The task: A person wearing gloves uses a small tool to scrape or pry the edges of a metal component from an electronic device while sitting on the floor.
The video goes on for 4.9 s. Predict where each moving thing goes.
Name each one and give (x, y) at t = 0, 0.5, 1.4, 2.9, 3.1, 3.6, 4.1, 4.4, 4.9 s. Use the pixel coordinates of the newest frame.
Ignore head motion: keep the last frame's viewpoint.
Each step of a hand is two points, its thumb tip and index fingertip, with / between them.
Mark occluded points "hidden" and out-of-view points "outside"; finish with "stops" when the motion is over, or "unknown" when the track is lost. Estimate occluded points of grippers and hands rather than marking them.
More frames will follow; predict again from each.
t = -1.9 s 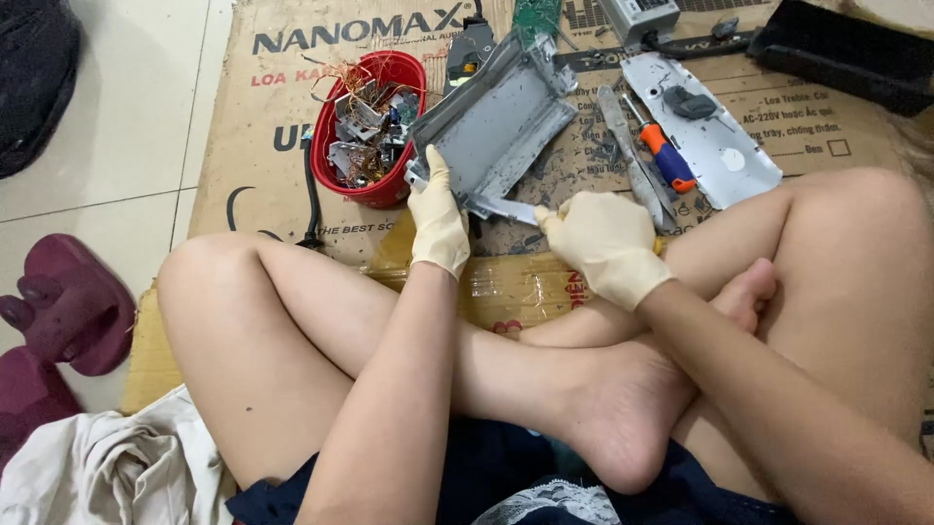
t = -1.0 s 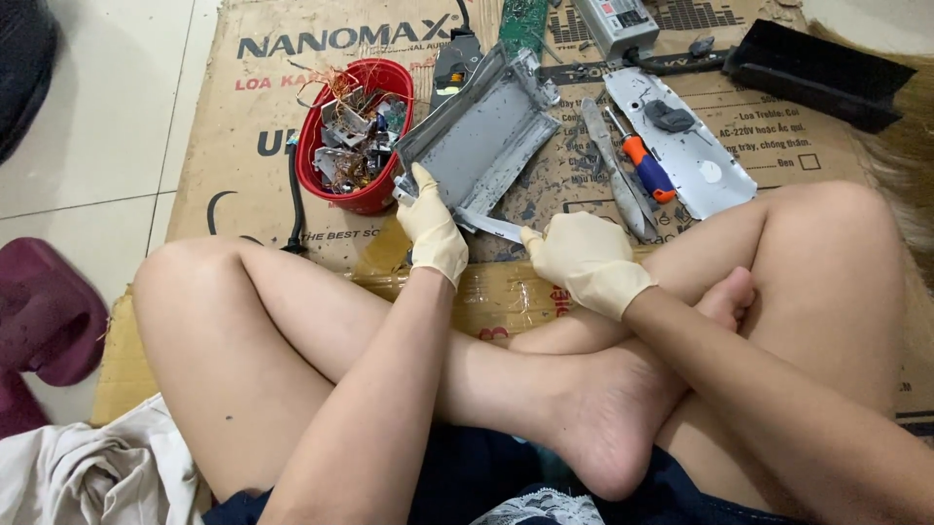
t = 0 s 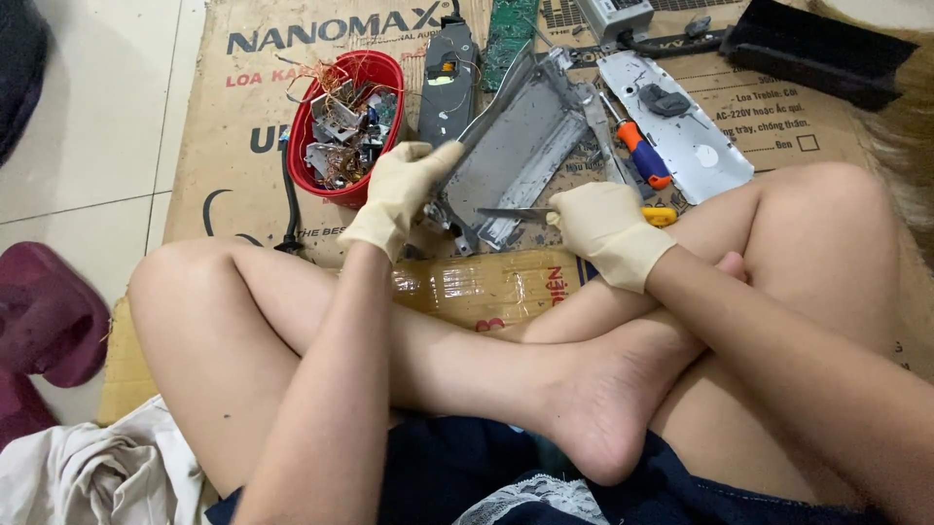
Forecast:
grey metal casing: (509, 149) (487, 115) (477, 129) (483, 129) (482, 133) (481, 140) (483, 139) (480, 137) (488, 139)
yellow-handled utility knife: (566, 216) (552, 205) (543, 210) (552, 217) (549, 215) (547, 222) (548, 229) (546, 231) (545, 213)
left hand: (460, 144)/(431, 148) (450, 138)/(434, 147) (443, 144)/(429, 152) (446, 150)/(435, 156) stops
right hand: (553, 217)/(560, 217) (531, 203)/(546, 207) (520, 213)/(547, 215) (527, 224)/(546, 230) (522, 219)/(550, 221) (520, 225)/(544, 224) (524, 232)/(549, 234) (522, 235)/(549, 239) (523, 214)/(548, 234)

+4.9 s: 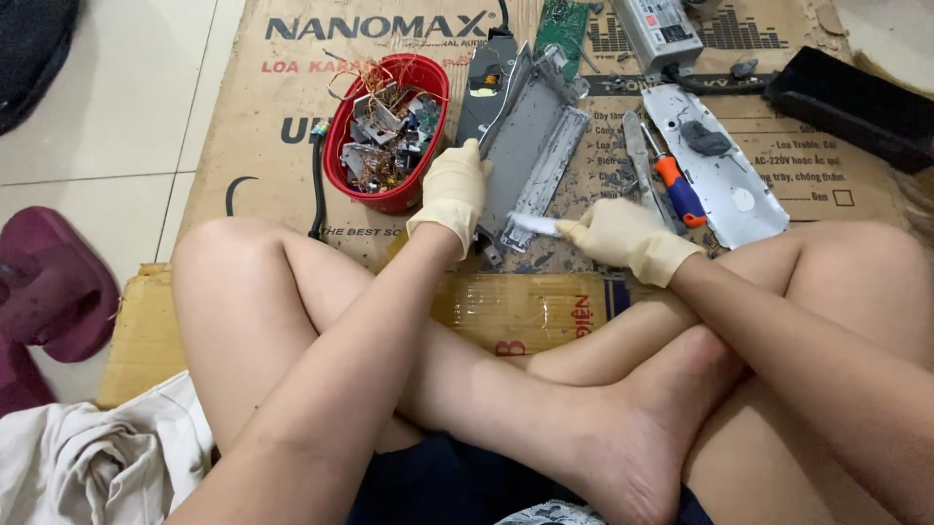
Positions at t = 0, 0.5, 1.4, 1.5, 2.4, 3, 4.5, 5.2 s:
yellow-handled utility knife: (584, 232) (587, 243) (598, 233) (593, 233) (589, 241) (591, 251) stops
left hand: (488, 164)/(473, 161) (489, 165)/(474, 162) (484, 170)/(490, 164) (485, 170)/(491, 164) (482, 176)/(489, 169) (489, 178)/(495, 170) (488, 171)/(478, 167) (492, 174)/(482, 172)
right hand: (563, 231)/(583, 253) (553, 237)/(592, 249) (563, 226)/(607, 236) (560, 228)/(603, 237) (563, 231)/(595, 250) (560, 241)/(598, 259) (562, 235)/(602, 247) (565, 239)/(605, 250)

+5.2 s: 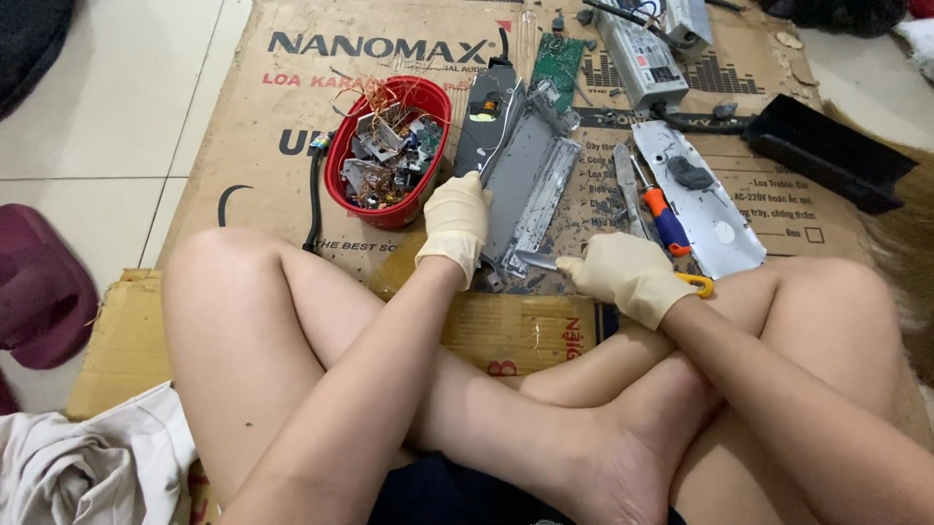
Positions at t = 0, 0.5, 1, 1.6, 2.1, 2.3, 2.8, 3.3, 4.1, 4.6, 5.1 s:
grey metal casing: (527, 179) (529, 181) (525, 185) (530, 189) (530, 186) (530, 185) (526, 183) (531, 186) (530, 186) (531, 188) (585, 89)
yellow-handled utility knife: (590, 270) (587, 265) (587, 276) (581, 284) (599, 266) (595, 277) (584, 286) (591, 281) (593, 275) (592, 277) (609, 224)
left hand: (487, 194)/(477, 191) (488, 196)/(476, 193) (484, 199)/(473, 194) (487, 201)/(474, 198) (487, 200)/(472, 203) (487, 199)/(471, 203) (488, 200)/(471, 199) (490, 202)/(473, 201) (489, 200)/(472, 200) (488, 202)/(474, 205) (499, 141)/(500, 130)
right hand: (560, 263)/(597, 274) (560, 269)/(585, 266) (561, 277)/(583, 277) (555, 287)/(584, 298) (580, 268)/(597, 274) (574, 279)/(592, 275) (560, 282)/(585, 298) (573, 285)/(590, 287) (571, 275)/(583, 285) (569, 278)/(583, 281) (605, 240)/(603, 229)

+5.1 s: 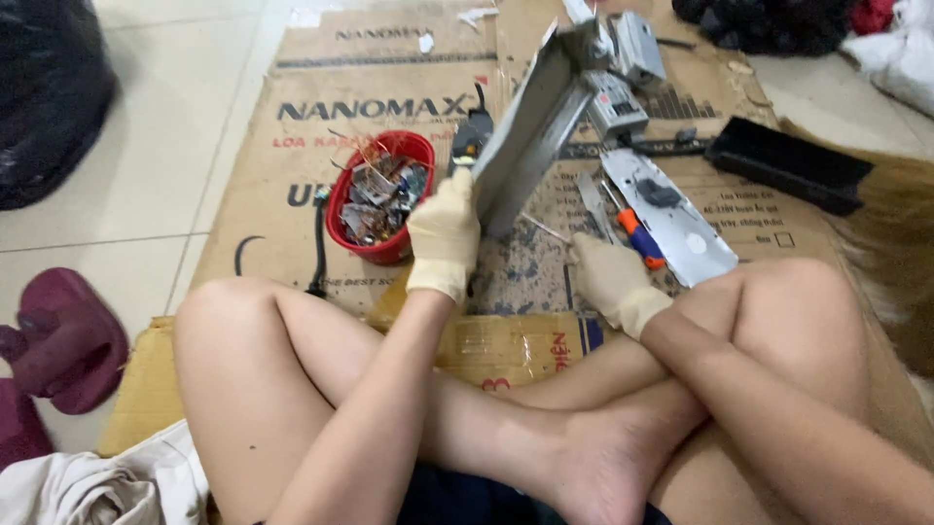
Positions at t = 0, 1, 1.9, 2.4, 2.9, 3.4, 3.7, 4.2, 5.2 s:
grey metal casing: (534, 131) (491, 198) (492, 193) (499, 204) (502, 184) stops
yellow-handled utility knife: (581, 248) (584, 235) (560, 259) (547, 281) (525, 256) (491, 274) stops
left hand: (465, 182)/(465, 173) (458, 218)/(442, 232) (464, 271)/(463, 269) (436, 256)/(441, 269) (457, 250)/(464, 251) (459, 239)/(460, 248) (466, 236)/(468, 248) (463, 238)/(460, 246) (469, 257)/(470, 268)
right hand: (578, 262)/(576, 252) (573, 233)/(574, 240) (550, 261)/(541, 253) (527, 268)/(534, 279) (516, 252)/(517, 277) (489, 258)/(484, 295) (484, 258)/(488, 297) (487, 260)/(489, 300) (496, 286)/(492, 304)

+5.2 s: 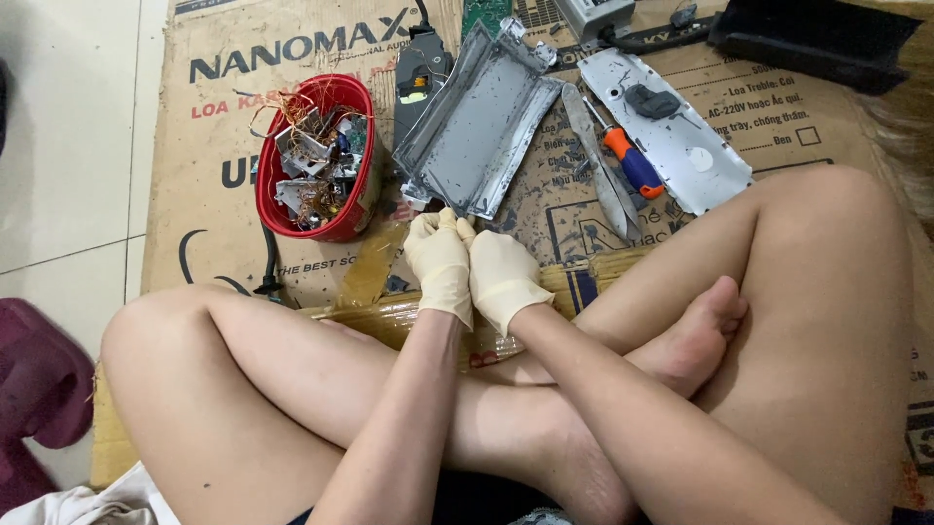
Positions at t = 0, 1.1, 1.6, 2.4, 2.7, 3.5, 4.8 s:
right hand: (478, 242)/(480, 262) (458, 227)/(470, 274) (460, 228)/(476, 267) (473, 228)/(487, 269) (459, 225)/(480, 269) (470, 225)/(485, 261) (466, 218)/(487, 264)

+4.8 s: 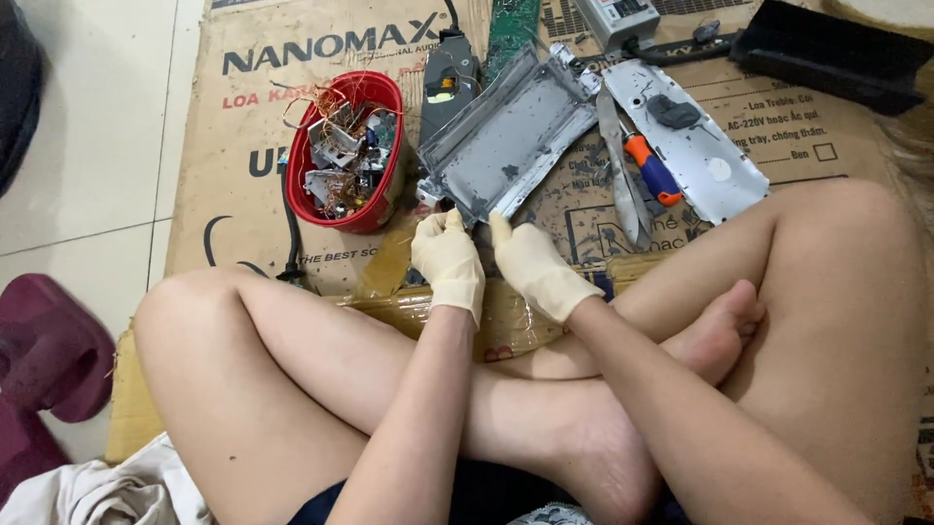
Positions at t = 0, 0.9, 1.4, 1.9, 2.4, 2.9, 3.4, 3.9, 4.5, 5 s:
grey metal casing: (509, 134) (513, 138) (515, 139) (514, 139) (519, 140) (513, 144) (514, 140) (517, 127) (586, 74) (556, 92)
yellow-handled utility knife: (502, 232) (510, 236) (504, 243) (500, 243) (499, 245) (498, 246) (528, 233) (564, 215) (537, 220) hidden
left hand: (455, 210)/(460, 219) (453, 214)/(460, 221) (457, 217)/(463, 226) (457, 215)/(464, 225) (463, 217)/(472, 220) (456, 217)/(462, 225) (452, 206)/(457, 213) (460, 187)/(459, 189) (529, 200)/(519, 199) (531, 214)/(523, 221)
right hand: (488, 211)/(504, 258) (504, 218)/(508, 277) (487, 227)/(509, 263) (488, 222)/(507, 264) (487, 225)/(508, 264) (488, 224)/(512, 262) (521, 214)/(541, 258) (558, 196)/(578, 230) (545, 216)/(550, 214) (523, 213)/(531, 218)

